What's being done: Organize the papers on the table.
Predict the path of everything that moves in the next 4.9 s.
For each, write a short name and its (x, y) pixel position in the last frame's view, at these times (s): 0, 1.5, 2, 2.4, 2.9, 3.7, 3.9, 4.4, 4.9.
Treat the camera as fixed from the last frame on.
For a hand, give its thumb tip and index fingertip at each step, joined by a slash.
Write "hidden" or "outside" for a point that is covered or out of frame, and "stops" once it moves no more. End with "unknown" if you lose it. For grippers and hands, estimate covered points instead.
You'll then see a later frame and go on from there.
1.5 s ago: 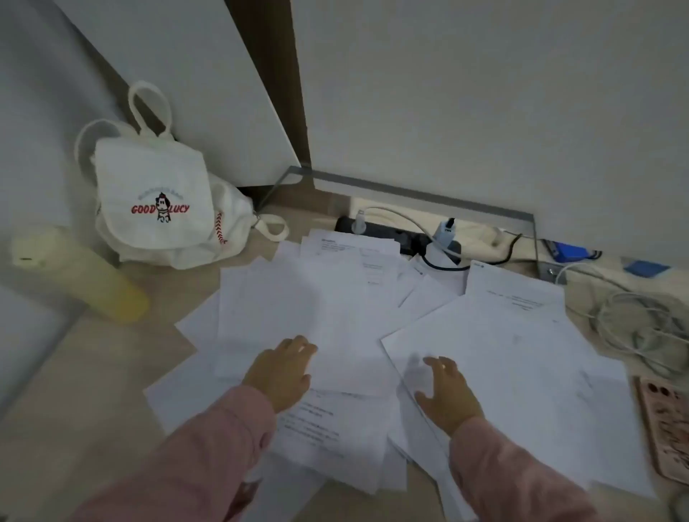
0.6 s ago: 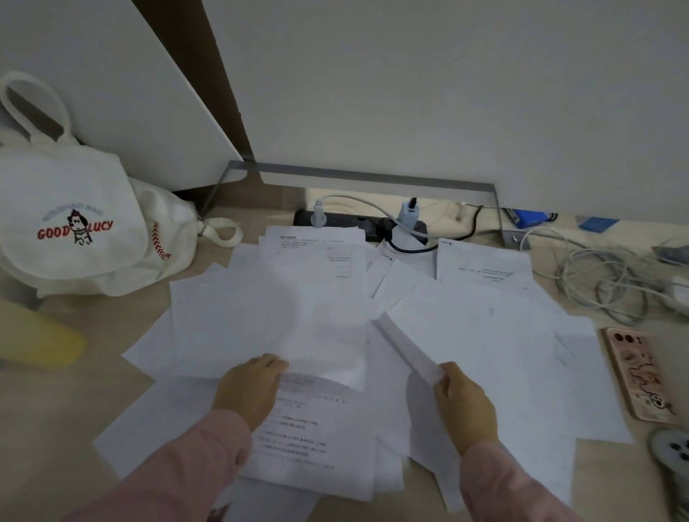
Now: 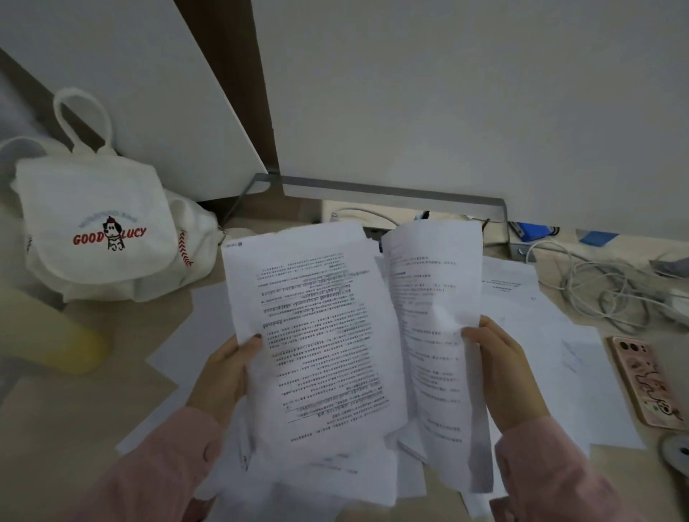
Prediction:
densely printed paper sheet: (314, 344) (327, 355) (321, 367) (303, 322) (331, 378) (261, 409) (268, 407) (301, 423) (272, 435)
printed paper sheet with headings: (441, 344) (404, 400) (410, 401) (411, 393) hidden hidden hidden hidden hidden
paper sheet with text boxes and handwriting: hidden hidden hidden hidden (255, 305) (308, 305) (314, 292) (293, 292) (331, 354)
left hand: (262, 337)/(274, 324) (334, 336)/(336, 296) (327, 332)/(324, 306) (263, 284)/(267, 282) (278, 348)/(283, 350) (200, 409)/(191, 404) (207, 405)/(203, 400) (244, 408)/(249, 399) (240, 406)/(251, 402)
right hand: (461, 331)/(445, 325) (464, 421)/(462, 414) (468, 420)/(464, 416) (473, 413)/(464, 401) (402, 383)/(390, 372) (349, 340)/(354, 341) (372, 326)/(371, 327) (401, 334)/(399, 335) (392, 408)/(384, 407)

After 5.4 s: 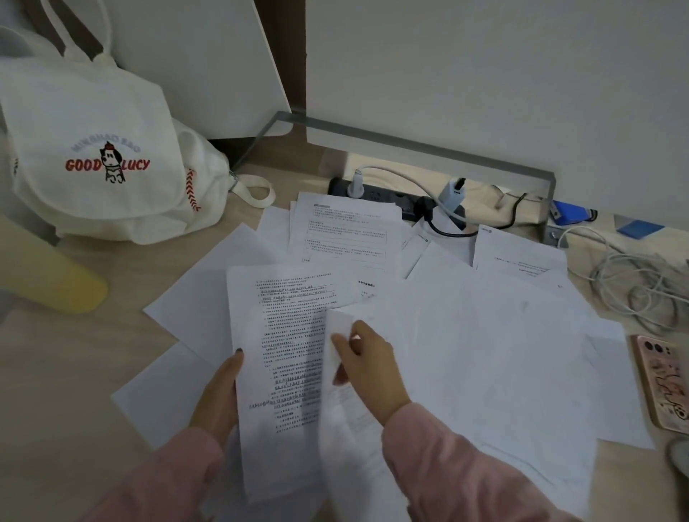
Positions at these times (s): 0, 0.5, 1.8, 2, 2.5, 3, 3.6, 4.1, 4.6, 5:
paper sheet with text boxes and handwriting: (361, 420) (327, 388) hidden hidden hidden hidden hidden hidden hidden hidden
printed worksheet with shaded headings: hidden hidden (326, 393) (315, 390) (311, 385) (304, 388) (291, 399) (243, 356) hidden hidden
printed paper sheet with headings: hidden (464, 334) (464, 334) (464, 334) (445, 342) (386, 266) (346, 326) (322, 408) (283, 400) (211, 420)
paper sheet with text boxes: (202, 296) (202, 296) (202, 296) (202, 296) (202, 296) (202, 296) (202, 296) (202, 296) (202, 296) (294, 304)
left hand: (247, 349)/(264, 346) (281, 378)/(267, 358) (230, 340)/(258, 349) (262, 364)/(260, 358) (257, 373)/(257, 366) (254, 372)/(254, 365) (249, 379)/(257, 368) (217, 357)/(237, 361) (246, 375)/(242, 356) (162, 410)/(157, 395)
right hand: (336, 333)/(351, 352) (414, 352)/(417, 338) (406, 342)/(399, 336) (393, 355)/(387, 341) (469, 381)/(473, 380) (409, 344)/(388, 318) (352, 397)/(332, 368) (394, 381)/(384, 394) (375, 347)/(348, 320) (349, 325)/(368, 302)

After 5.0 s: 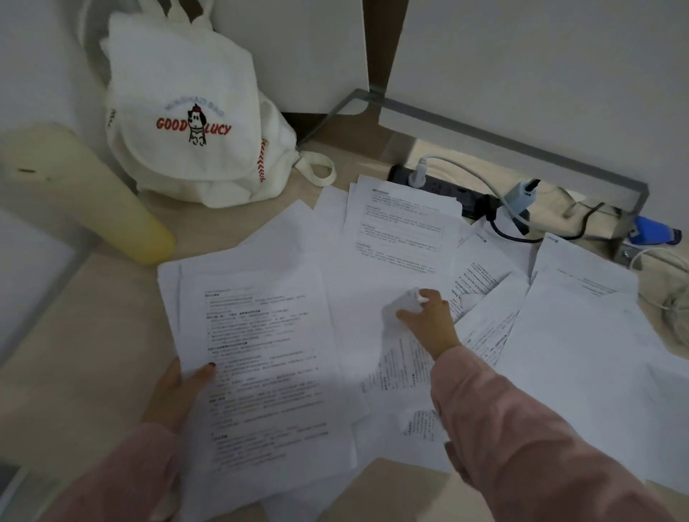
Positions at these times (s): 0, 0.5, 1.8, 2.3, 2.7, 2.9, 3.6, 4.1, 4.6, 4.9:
printed paper sheet with headings: (264, 382) (282, 398) hidden hidden hidden hidden hidden hidden hidden hidden
paper sheet with text boxes: (344, 285) (375, 298) (288, 389) (246, 393) (244, 393) (245, 391) hidden hidden hidden hidden
printed paper sheet with headings: (396, 368) (396, 368) (396, 368) (352, 358) (354, 357) (357, 341) (287, 417) (229, 445) (279, 332) (320, 345)
left hand: (216, 365)/(211, 351) (229, 379)/(230, 365) (229, 410)/(224, 376) (174, 431)/(169, 399) (169, 429)/(168, 403) (175, 426)/(174, 399) (201, 386)/(214, 385) (200, 416)/(194, 376) (202, 350)/(195, 304) (262, 362)/(253, 319)
right hand: (397, 315)/(417, 294) (450, 303)/(445, 303) (370, 391)/(367, 391) (357, 319)/(362, 272) (354, 308)/(368, 279) (369, 268)/(373, 263) (360, 322)/(354, 326) (317, 350)/(342, 313) (382, 322)/(372, 294) (390, 352)/(386, 322)

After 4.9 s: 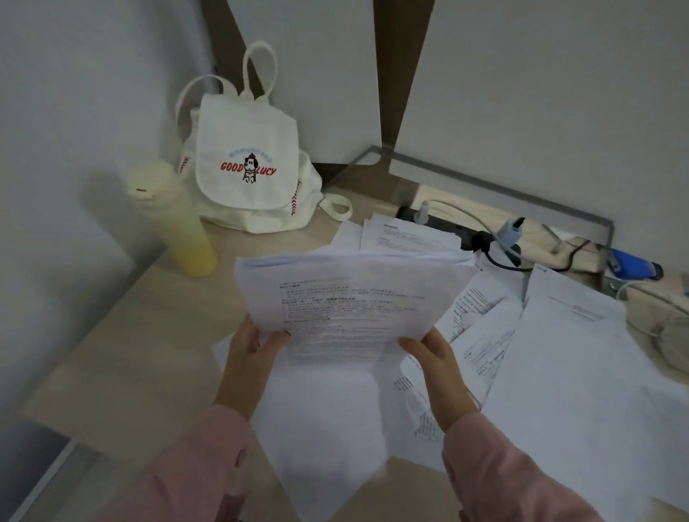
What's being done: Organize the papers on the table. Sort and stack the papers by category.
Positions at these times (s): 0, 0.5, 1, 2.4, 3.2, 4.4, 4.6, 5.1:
printed paper sheet with headings: (344, 312) (372, 316) (537, 425) (575, 407) stops
paper sheet with text boxes: (318, 425) (318, 425) (318, 425) (319, 401) (294, 353) (268, 383) (263, 377) (279, 379)
paper sheet with text boxes: (409, 237) (409, 237) (409, 237) (409, 237) (409, 237) (409, 237) (399, 274) (396, 266)
left hand: (296, 333)/(290, 302) (317, 332)/(324, 306) (474, 380)/(481, 395) (297, 409)/(273, 376) (279, 350)/(292, 327) (241, 375)/(239, 367) (232, 365)/(233, 358) (246, 360)/(248, 355)
right hand: (398, 339)/(394, 314) (423, 349)/(417, 331) (581, 452)/(584, 452) (398, 387)/(393, 376) (344, 350)/(321, 337) (384, 347)/(393, 301) (381, 340)/(388, 319) (398, 324)/(381, 313)

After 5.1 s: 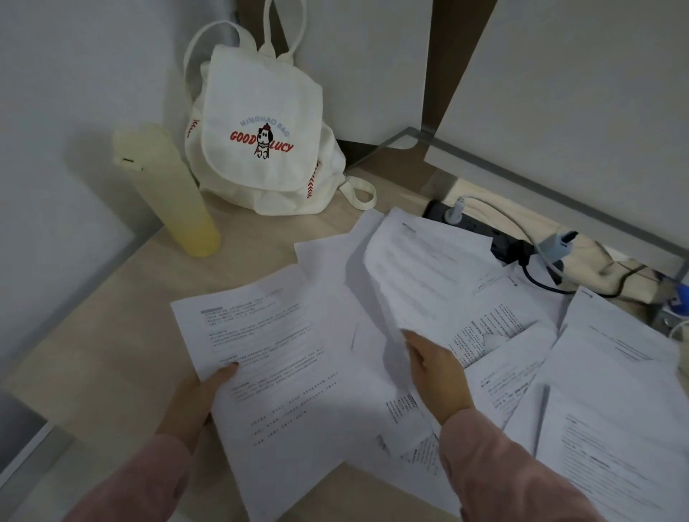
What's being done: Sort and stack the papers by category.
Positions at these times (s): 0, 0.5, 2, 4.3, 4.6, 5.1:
paper sheet with text boxes: (274, 382) (278, 496) hidden hidden hidden hidden
paper sheet with text boxes: (420, 280) (286, 367) (245, 395) (189, 336) hidden hidden
paper sheet with text boxes: hidden (396, 264) (342, 275) (337, 340) (207, 416) (206, 423)
left hand: (239, 363)/(242, 356) (247, 355)/(247, 351) (186, 392)/(178, 380) (176, 396)/(173, 387) (133, 382)/(164, 390) (162, 414)/(163, 398)
right hand: (412, 343)/(395, 326) (340, 433)/(310, 433) (352, 341)/(366, 302) (397, 359)/(387, 346) (286, 387)/(272, 386) (329, 372)/(326, 373)

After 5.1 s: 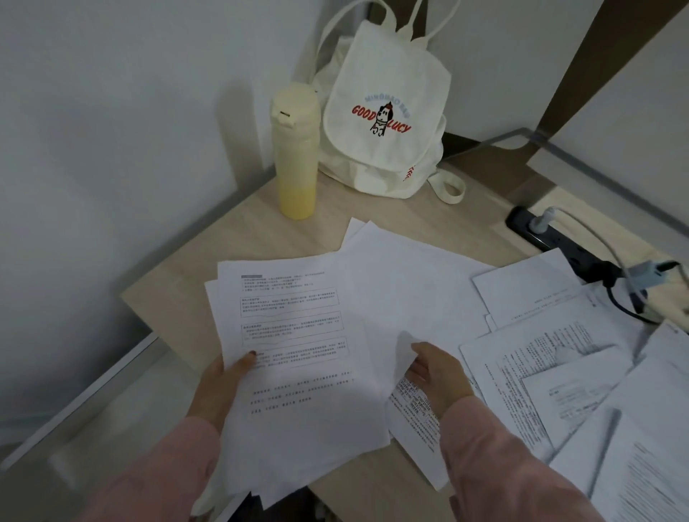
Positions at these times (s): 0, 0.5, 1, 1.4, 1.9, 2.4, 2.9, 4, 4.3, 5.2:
paper sheet with text boxes: (301, 366) (278, 327) (362, 289) (359, 318) (328, 288) hidden hidden hidden hidden hidden
paper sheet with text boxes: (415, 296) (432, 340) (584, 242) (418, 266) (401, 301) (355, 366) (306, 359) (293, 358) (278, 346) hidden
printed paper sheet with headings: hidden (483, 297) (483, 297) (483, 297) (483, 297) (483, 297) (483, 297) (413, 310) (388, 335) (362, 348)
left hand: (257, 351)/(254, 339) (236, 302)/(239, 289) (290, 267)/(295, 251) (375, 285)/(386, 273) (340, 303)/(344, 285) (297, 321)/(298, 311) (254, 332)/(248, 320) (240, 330)/(239, 312) (254, 328)/(251, 312) (314, 319)/(308, 307)
right hand: (408, 347)/(405, 347) (467, 353)/(465, 345) (621, 287)/(609, 261) (418, 342)/(400, 305) (410, 333)/(421, 297) (411, 356)/(401, 360) (416, 363)/(410, 318) (466, 301)/(443, 297) (463, 362)/(455, 347) (345, 314)/(321, 298)

